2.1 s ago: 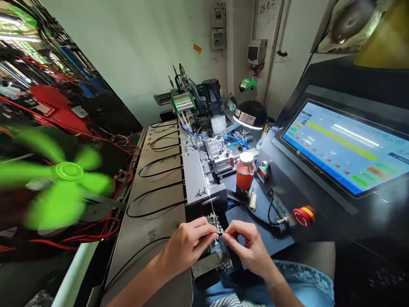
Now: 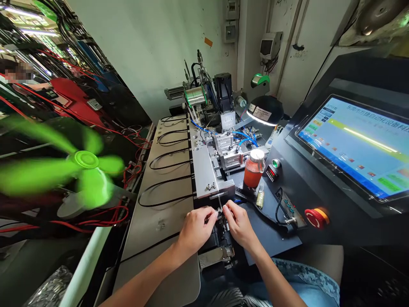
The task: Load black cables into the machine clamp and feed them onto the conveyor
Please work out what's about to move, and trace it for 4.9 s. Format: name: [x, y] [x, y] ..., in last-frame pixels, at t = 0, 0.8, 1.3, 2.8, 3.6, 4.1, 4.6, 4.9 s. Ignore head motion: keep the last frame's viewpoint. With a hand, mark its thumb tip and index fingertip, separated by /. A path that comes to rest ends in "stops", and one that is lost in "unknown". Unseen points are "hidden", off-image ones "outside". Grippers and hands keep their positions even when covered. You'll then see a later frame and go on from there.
black cable: [125, 259] [125, 250] [126, 247] hidden hidden [141, 236] [131, 219] [140, 235]
left hand: [216, 212]/[216, 223] [213, 217]/[221, 214] [210, 216]/[212, 218] unknown
right hand: [225, 207]/[228, 219] [231, 207]/[229, 216] [234, 220]/[226, 219] [262, 223]/[255, 217] [282, 263]/[269, 257] [242, 228]/[238, 231] [228, 248]/[236, 255] [230, 226]/[230, 236]

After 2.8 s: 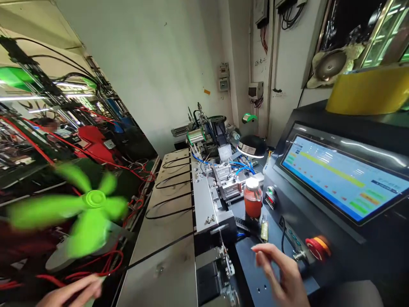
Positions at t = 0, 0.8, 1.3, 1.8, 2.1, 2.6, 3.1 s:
black cable: hidden hidden [140, 280] [131, 261] [139, 279] [134, 282] [135, 279]
right hand: [261, 258]/[253, 251] [273, 298]/[260, 290] [243, 266]/[239, 271] [231, 296]/[240, 304] [230, 264]/[231, 277] [235, 256]/[237, 270] [236, 252]/[237, 266]

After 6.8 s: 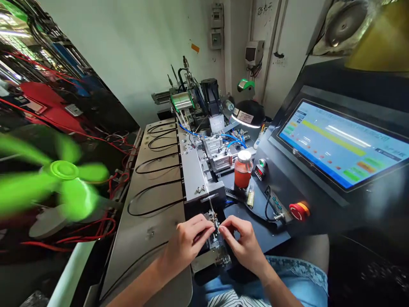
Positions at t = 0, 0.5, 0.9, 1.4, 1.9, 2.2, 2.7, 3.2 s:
black cable: [125, 271] [112, 290] [112, 278] [110, 278] [111, 276] [111, 276] [114, 263] [108, 267]
left hand: [213, 230]/[215, 236] [215, 227]/[216, 236] [205, 217]/[207, 226] [207, 215]/[209, 225] [207, 215]/[209, 224] [207, 215]/[209, 224] [203, 222]/[213, 216] [207, 223]/[214, 217]
right hand: [221, 230]/[222, 238] [222, 228]/[221, 235] [228, 219]/[225, 228] [225, 213]/[224, 222] [222, 216]/[213, 215] [221, 210]/[217, 218] [216, 210]/[219, 221] [217, 209]/[221, 220]

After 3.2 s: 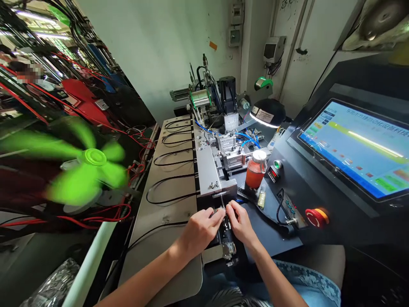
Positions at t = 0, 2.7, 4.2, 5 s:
black cable: [131, 245] hidden [141, 231] [143, 231]
right hand: [228, 206]/[231, 217] [245, 222]/[238, 226] [241, 215]/[241, 226] [238, 215]/[238, 224]

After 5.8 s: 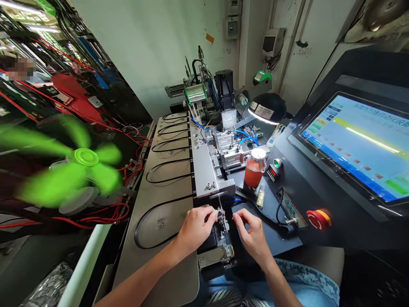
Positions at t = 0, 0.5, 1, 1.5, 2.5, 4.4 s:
black cable: [135, 235] [135, 236] [136, 236] [134, 236] [127, 228] [140, 202]
left hand: [216, 211]/[216, 224] [215, 211]/[216, 224] [216, 210]/[215, 223] [217, 210]/[216, 221] [215, 219]/[223, 215] [213, 254]/[229, 245]
right hand: [235, 215]/[234, 225] [230, 220]/[221, 216] [232, 208]/[229, 219] [231, 205]/[234, 217] [227, 207]/[228, 218] [261, 253]/outside

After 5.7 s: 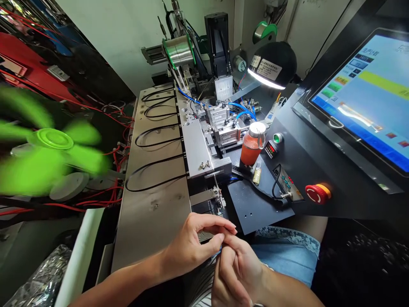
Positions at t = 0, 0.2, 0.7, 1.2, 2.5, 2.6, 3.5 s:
right hand: [224, 220]/[248, 302] [224, 220]/[252, 304] [222, 227]/[248, 305] [223, 228]/[236, 306] [223, 219]/[234, 290] [221, 219]/[237, 292] [226, 220]/[250, 297]

